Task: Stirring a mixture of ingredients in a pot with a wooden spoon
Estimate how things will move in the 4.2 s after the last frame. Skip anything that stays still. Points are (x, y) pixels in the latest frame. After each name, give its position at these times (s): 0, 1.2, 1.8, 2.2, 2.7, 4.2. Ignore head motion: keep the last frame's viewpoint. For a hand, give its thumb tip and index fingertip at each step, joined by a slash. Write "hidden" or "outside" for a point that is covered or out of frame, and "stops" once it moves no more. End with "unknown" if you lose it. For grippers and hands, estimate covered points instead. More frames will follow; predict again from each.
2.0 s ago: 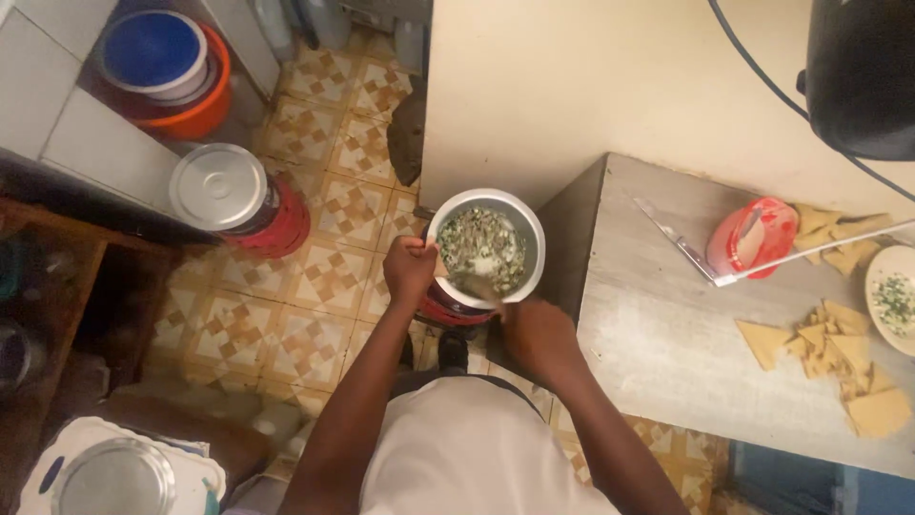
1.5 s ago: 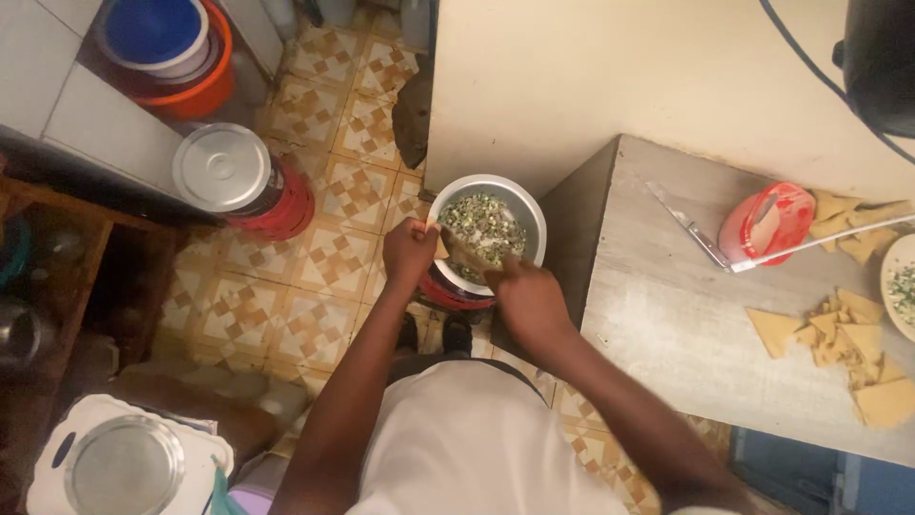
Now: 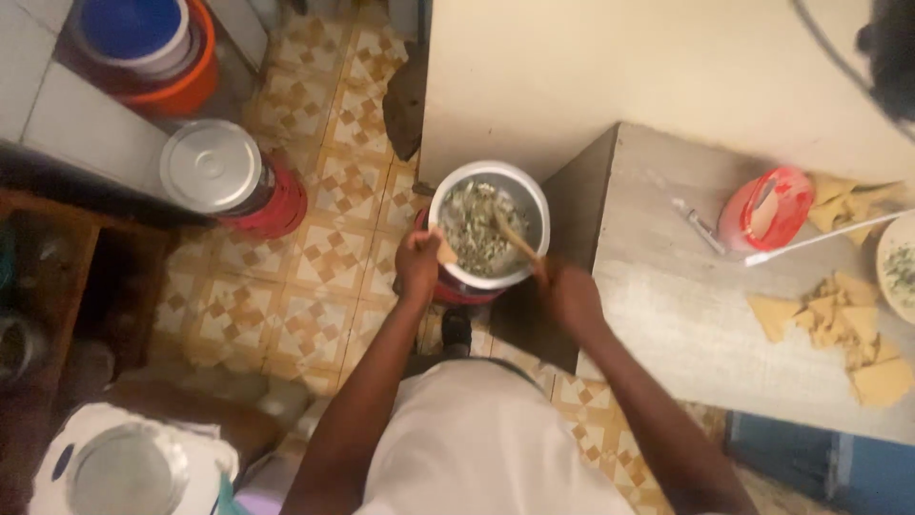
wooden spoon: (520, 243) (511, 237) (512, 252) (514, 249) (512, 249) (503, 262)
small cardboard piece (pot holder): (445, 250) (425, 271) hidden hidden hidden hidden
left hand: (442, 234)/(435, 244) (414, 263)/(408, 261) (369, 328)/(362, 332) (351, 368)/(346, 375) (355, 361)/(349, 371) (360, 363)/(354, 370)
right hand: (532, 269)/(551, 293) (524, 275)/(532, 267) (527, 282)/(528, 282) (525, 281)/(531, 277) (520, 278)/(526, 279) (519, 293)/(529, 311)

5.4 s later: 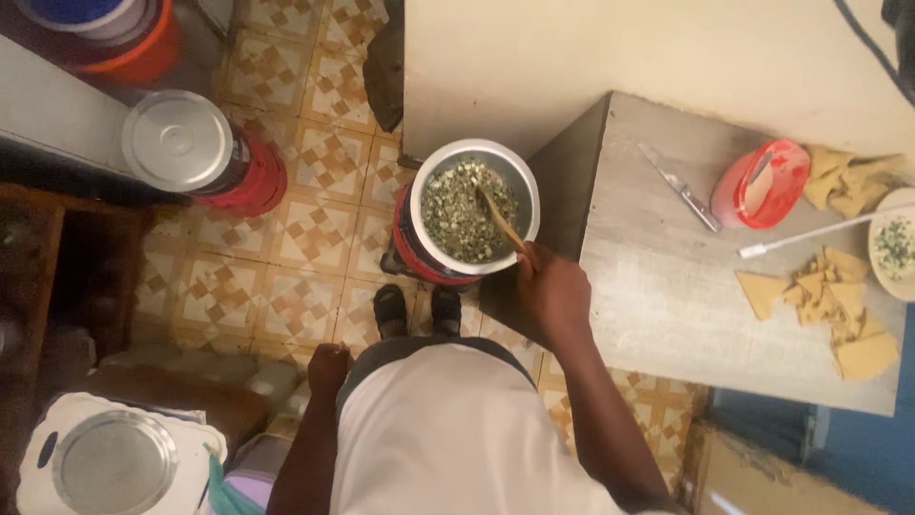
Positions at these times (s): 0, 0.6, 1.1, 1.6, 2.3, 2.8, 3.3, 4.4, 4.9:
wooden spoon: (506, 227) (513, 222) (511, 232) (510, 234) (512, 236) (513, 241) (496, 248) (505, 222) (496, 233)
left hand: (343, 350)/(342, 353) (340, 349)/(334, 351) (344, 351)/(339, 351) (341, 344)/(338, 345) (348, 347)/(340, 348) (342, 341)/(335, 344) (318, 329)/(325, 336) (427, 236)/(423, 248) (425, 233)/(423, 244)
right hand: (515, 255)/(523, 250) (519, 257)/(530, 263) (517, 261)/(528, 263) (521, 265)/(529, 260) (523, 264)/(527, 262) (523, 266)/(531, 262) (504, 275)/(519, 286) (529, 246)/(536, 255) (514, 236)/(511, 242)

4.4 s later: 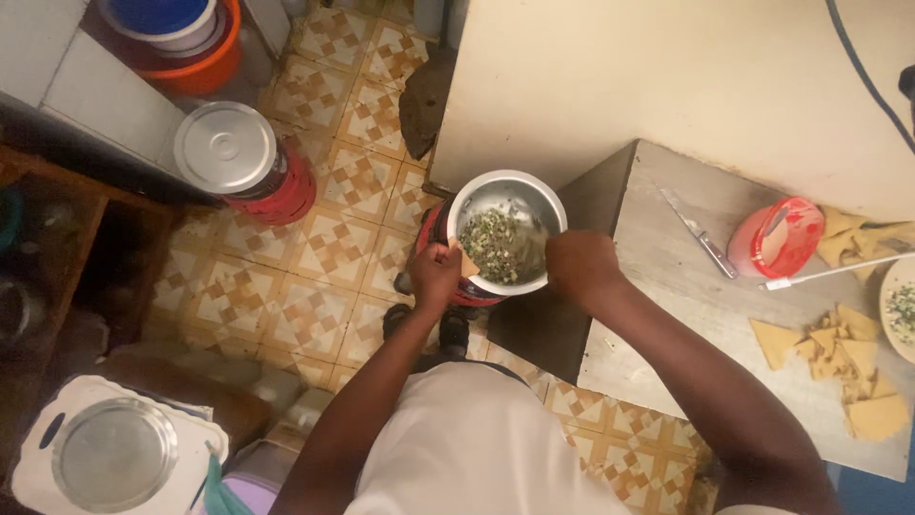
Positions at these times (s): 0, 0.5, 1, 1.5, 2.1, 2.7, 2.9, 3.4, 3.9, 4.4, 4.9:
wooden spoon: (538, 240) (529, 249) (517, 238) (506, 275) (509, 264) (531, 221) (503, 239) (547, 233) (543, 243) (520, 266) (561, 231)
right hand: (559, 264)/(565, 273) (547, 253)/(542, 259) (537, 285)/(546, 286) (519, 318)/(522, 324) (525, 303)/(528, 311) (545, 243)/(549, 246) (532, 268)/(528, 265) (560, 262)/(563, 260) (548, 278)/(552, 285) (550, 272)/(536, 283) (580, 259)/(595, 271)

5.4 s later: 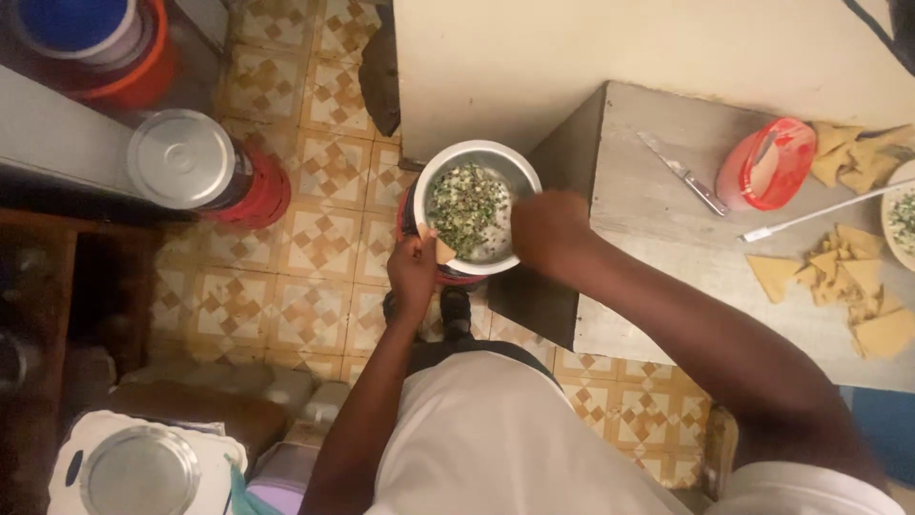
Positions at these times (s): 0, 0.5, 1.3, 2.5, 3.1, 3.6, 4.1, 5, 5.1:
wooden spoon: (511, 216) (497, 223) (478, 247) (505, 232) (486, 235) (504, 251) (488, 226) (484, 259) (481, 250)
left hand: (432, 236)/(423, 265) (430, 232)/(422, 260) (432, 229)/(415, 237) (446, 243)/(414, 241) (439, 235)/(417, 235) stops
right hand: (524, 237)/(539, 242) (523, 234)/(508, 243) (492, 283)/(495, 275) (519, 265)/(519, 246) (498, 271)/(515, 267) (519, 269)/(530, 280) (516, 250)/(523, 257) (496, 288)/(520, 307) (501, 278)/(506, 273)

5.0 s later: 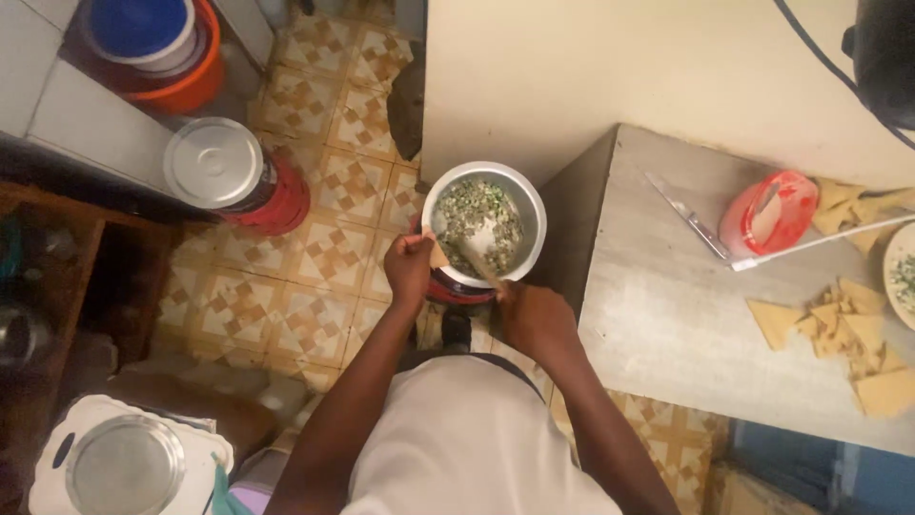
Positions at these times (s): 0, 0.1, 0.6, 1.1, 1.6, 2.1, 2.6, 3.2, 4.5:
wooden spoon: (485, 270) (482, 262) (521, 242) (507, 247) (502, 241) (482, 259) (492, 262) (537, 258) (488, 241)
left hand: (431, 237)/(424, 240) (430, 239)/(424, 242) (427, 241)/(415, 245) (426, 248)/(420, 245) (434, 246)/(425, 252) (433, 246)/(426, 253) (431, 247)/(432, 262) (438, 255)/(437, 274) (429, 233)/(429, 251)
right hand: (494, 298)/(517, 319) (499, 288)/(505, 285) (528, 273)/(532, 270) (521, 276)/(524, 272) (509, 270)/(515, 258) (505, 287)/(500, 268) (520, 293)/(512, 276) (563, 280)/(567, 265) (504, 285)/(506, 276)

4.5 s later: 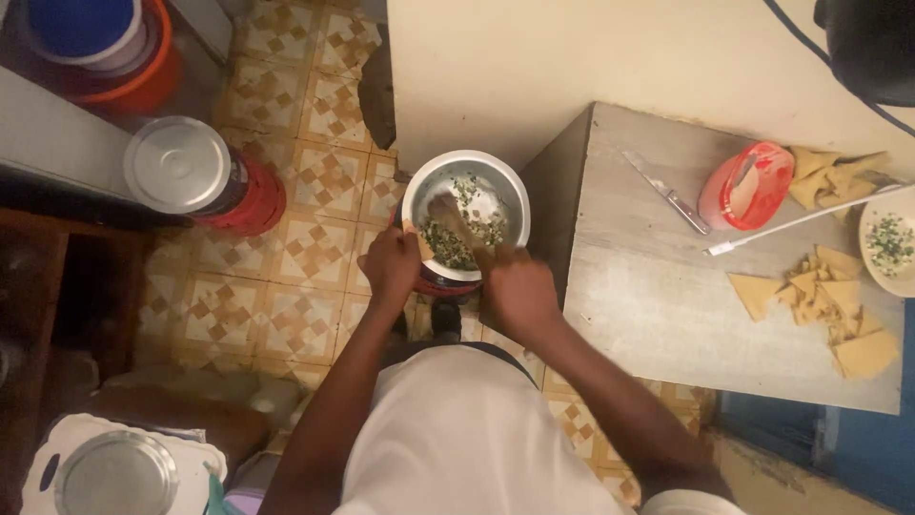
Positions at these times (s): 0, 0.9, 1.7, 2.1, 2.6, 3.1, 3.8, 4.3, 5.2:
wooden spoon: (467, 236) (483, 264) (493, 222) (463, 230) (472, 271) (475, 236) (477, 235) (485, 244) (500, 229)
left hand: (408, 229)/(409, 247) (412, 235)/(413, 257) (411, 240)/(392, 235) (416, 240)/(394, 230) (415, 237)/(396, 227) (414, 237)/(393, 226) (411, 242)/(394, 232) (416, 245)/(405, 254) (411, 246)/(413, 255)
right hand: (485, 281)/(487, 272) (516, 270)/(497, 288) (505, 257)/(515, 251) (480, 229)/(495, 237) (480, 283)/(496, 290) (487, 274)/(494, 264) (497, 277)/(502, 262) (493, 281)/(501, 266) (529, 268)/(536, 261)

